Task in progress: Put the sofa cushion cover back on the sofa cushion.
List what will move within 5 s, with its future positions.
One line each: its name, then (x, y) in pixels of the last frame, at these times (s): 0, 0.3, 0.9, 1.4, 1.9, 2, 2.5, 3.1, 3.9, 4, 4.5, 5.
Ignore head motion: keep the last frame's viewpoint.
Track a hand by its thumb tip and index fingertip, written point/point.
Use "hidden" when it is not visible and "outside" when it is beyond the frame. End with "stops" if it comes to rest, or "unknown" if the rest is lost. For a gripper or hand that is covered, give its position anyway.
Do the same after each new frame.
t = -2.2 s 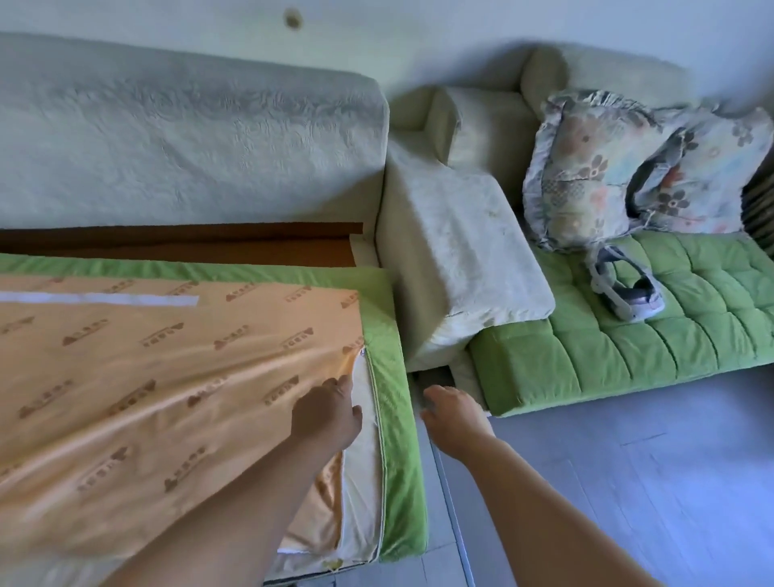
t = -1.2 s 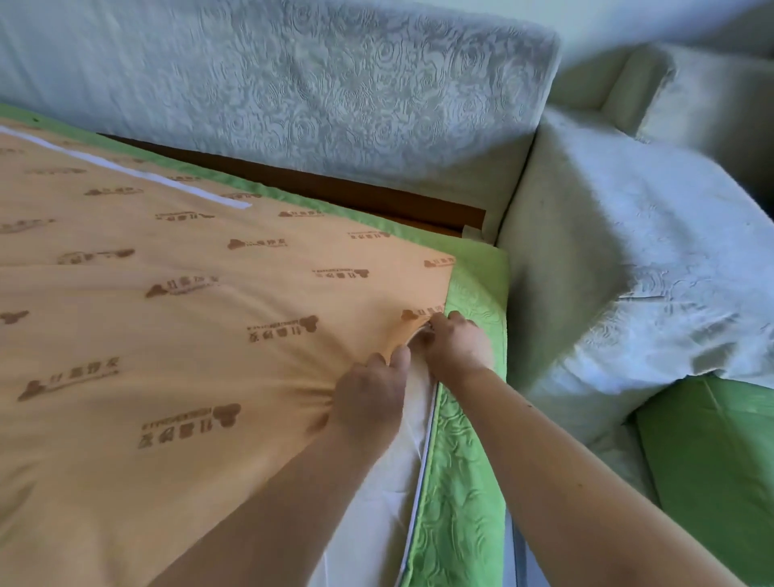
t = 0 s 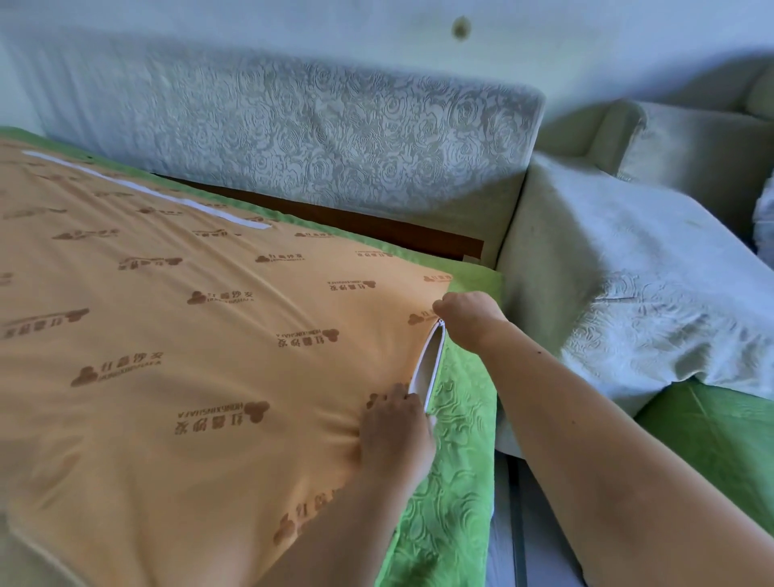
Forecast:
green and tan zippered cushion cover: (224, 351) (216, 355) (216, 364) (216, 359) (192, 364) (187, 370) (180, 370) (174, 366) (183, 376) (179, 380) (177, 390) (173, 392)
left hand: (437, 398)/(420, 394) (421, 482)/(417, 449) (417, 404)/(415, 385) (404, 485)/(410, 451) (383, 482)/(365, 453) (374, 458)/(364, 435) (327, 495)/(338, 469) (360, 559)/(361, 580) (377, 563)/outside (376, 561)/outside (383, 577)/outside outside
right hand: (453, 305)/(439, 304) (449, 317)/(433, 317) (458, 349)/(443, 360) (442, 382)/(436, 395) (433, 390)/(432, 404) (423, 400)/(420, 406) (394, 549)/(391, 511) (368, 550)/(374, 547) (433, 397)/(428, 406) (437, 400)/(430, 416) (395, 502)/(403, 519) (359, 576)/outside

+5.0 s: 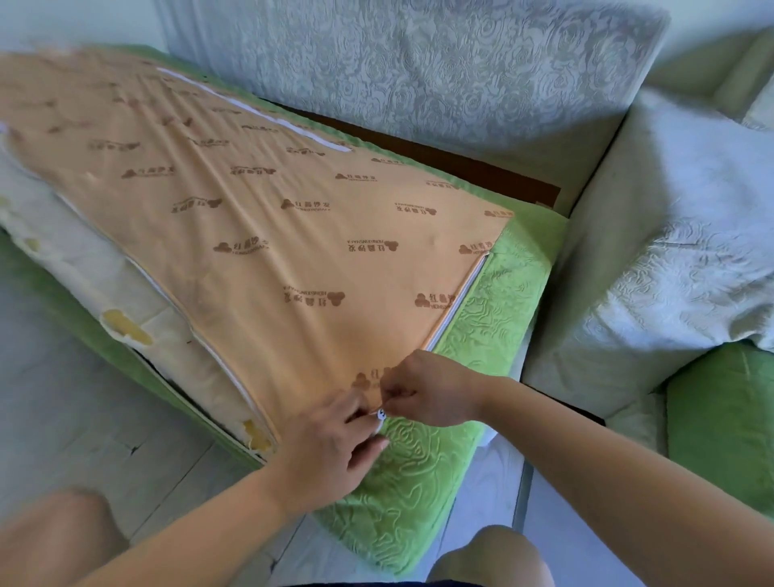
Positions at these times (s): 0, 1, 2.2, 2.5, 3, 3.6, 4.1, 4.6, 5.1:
green and tan zippered cushion cover: (272, 248) (252, 247) (221, 250) (227, 246) (206, 238) (221, 227) (203, 237) (194, 250) (203, 256)
left hand: (384, 435)/(371, 434) (280, 462)/(311, 449) (230, 411)/(238, 409) (238, 385)/(243, 392) (235, 374)/(227, 381) (219, 376)/(200, 388) (186, 393)/(202, 406) (183, 411)/(171, 410) (216, 433)/(206, 430)
right hand: (385, 399)/(397, 409) (335, 463)/(334, 475) (269, 450)/(285, 449) (213, 458)/(212, 459) (187, 457)/(190, 447) (199, 412)/(203, 404) (195, 405)/(187, 406) (214, 451)/(231, 451) (256, 449)/(254, 463)

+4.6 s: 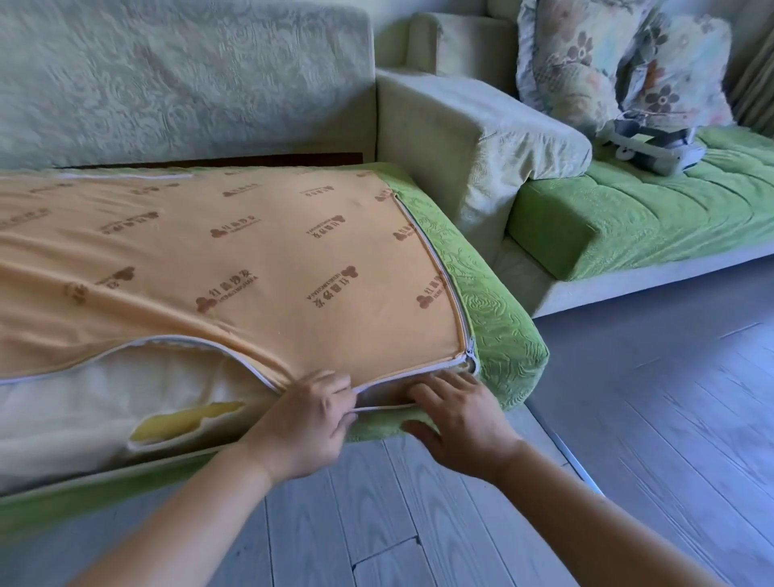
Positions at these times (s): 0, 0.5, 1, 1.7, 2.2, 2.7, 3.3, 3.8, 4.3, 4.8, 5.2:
green and tan zippered cushion cover: (236, 278) (244, 283) (256, 277) (246, 284) (221, 273) (193, 280) (158, 289) (149, 297) (140, 299) (141, 301) (94, 294)
left hand: (351, 410)/(336, 422) (374, 416)/(361, 424) (364, 407)/(364, 416) (360, 405)/(368, 416) (332, 407)/(337, 405) (303, 409)/(300, 405) (196, 378)/(210, 394) (180, 438)/(208, 433) (201, 440)/(201, 455) (151, 456)/(137, 470) (153, 447)/(159, 439)
right hand: (402, 410)/(406, 405) (427, 380)/(431, 392) (475, 354)/(483, 363) (462, 375)/(474, 390) (376, 393)/(386, 408) (315, 398)/(329, 413) (292, 401)/(298, 421) (292, 409)/(297, 428) (286, 419)/(290, 438) (200, 438)/(210, 449) (206, 430)/(213, 441)

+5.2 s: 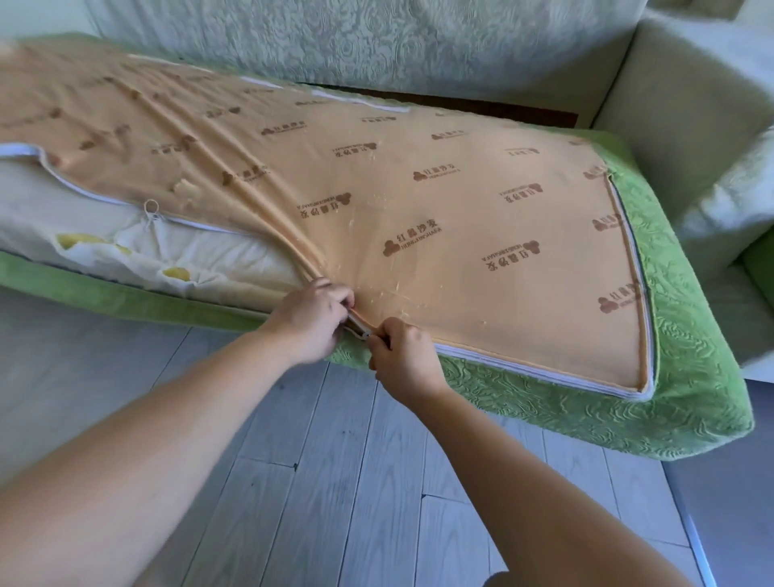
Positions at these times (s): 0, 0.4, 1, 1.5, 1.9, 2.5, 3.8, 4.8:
green and tan zippered cushion cover: (333, 200) (331, 206) (258, 178) (238, 177) (244, 183) (229, 183) (237, 188) (209, 176)
left hand: (332, 328)/(337, 325) (315, 283)/(327, 283) (258, 302)/(267, 311) (214, 270)/(217, 283) (206, 308)/(233, 309) (218, 317)/(203, 316) (186, 310)/(198, 325) (149, 244)/(170, 239)
right hand: (372, 334)/(374, 344) (369, 333)/(367, 346) (327, 324)/(318, 336) (326, 322)/(321, 334) (312, 326)/(295, 333) (277, 314)/(267, 322) (243, 311)/(244, 324) (211, 291)/(213, 302)

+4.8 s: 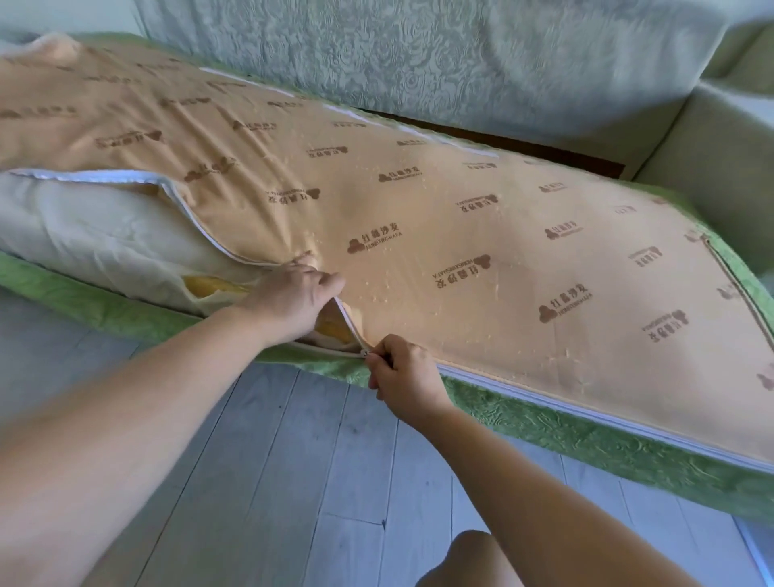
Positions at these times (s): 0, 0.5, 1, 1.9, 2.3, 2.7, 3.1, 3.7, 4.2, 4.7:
green and tan zippered cushion cover: (375, 230) (335, 219) (322, 201) (311, 199) (296, 202) (300, 202) (276, 197) (265, 199) (258, 194) (239, 198)
left hand: (296, 297)/(320, 293) (289, 317)/(294, 329) (304, 344)/(312, 337) (254, 280)/(272, 270) (235, 289)/(212, 306) (222, 301)/(228, 312) (187, 263)/(185, 278) (187, 283)/(186, 287) (209, 206)/(197, 214) (163, 274)/(146, 288)
right hand: (373, 354)/(372, 367) (376, 354)/(371, 366) (377, 355)/(366, 365) (321, 338)/(317, 349) (300, 331)/(298, 343) (303, 332)/(297, 342) (283, 329)/(276, 337) (246, 318)/(239, 326) (248, 310)/(244, 322) (226, 305)/(243, 295)

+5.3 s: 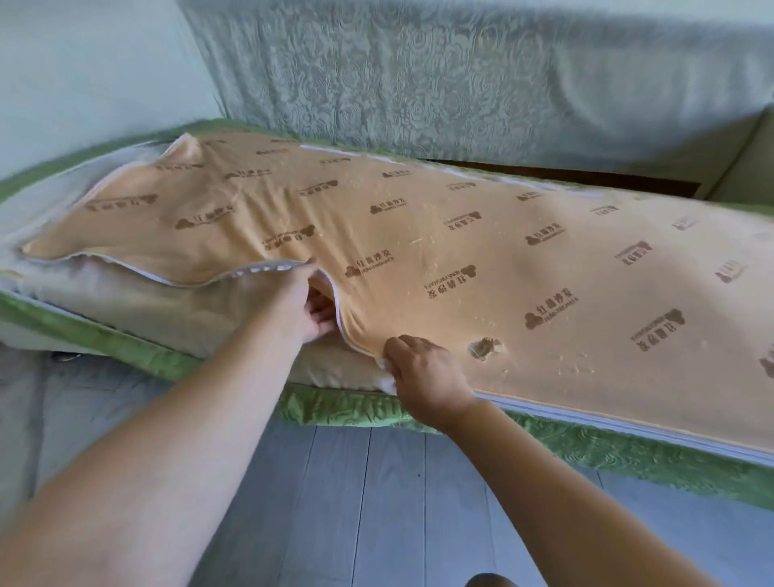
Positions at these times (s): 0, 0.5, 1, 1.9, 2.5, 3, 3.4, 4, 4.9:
green and tan zippered cushion cover: (405, 278) (352, 279) (347, 284) (338, 285) (340, 273) (348, 272) (356, 278) (359, 280) (370, 282)
left hand: (331, 266)/(338, 283) (230, 295)/(243, 307) (256, 338)/(266, 357) (288, 350)/(299, 377) (245, 339)/(242, 352) (346, 324)/(340, 344) (314, 345)/(305, 367) (352, 338)/(326, 382) (329, 353)/(327, 376)
right hand: (400, 373)/(396, 369) (371, 341)/(393, 367) (397, 416)/(389, 422) (333, 393)/(332, 391) (339, 341)/(338, 354) (342, 360)/(330, 362) (342, 362)/(339, 369) (375, 372)/(369, 379) (465, 386)/(471, 389)

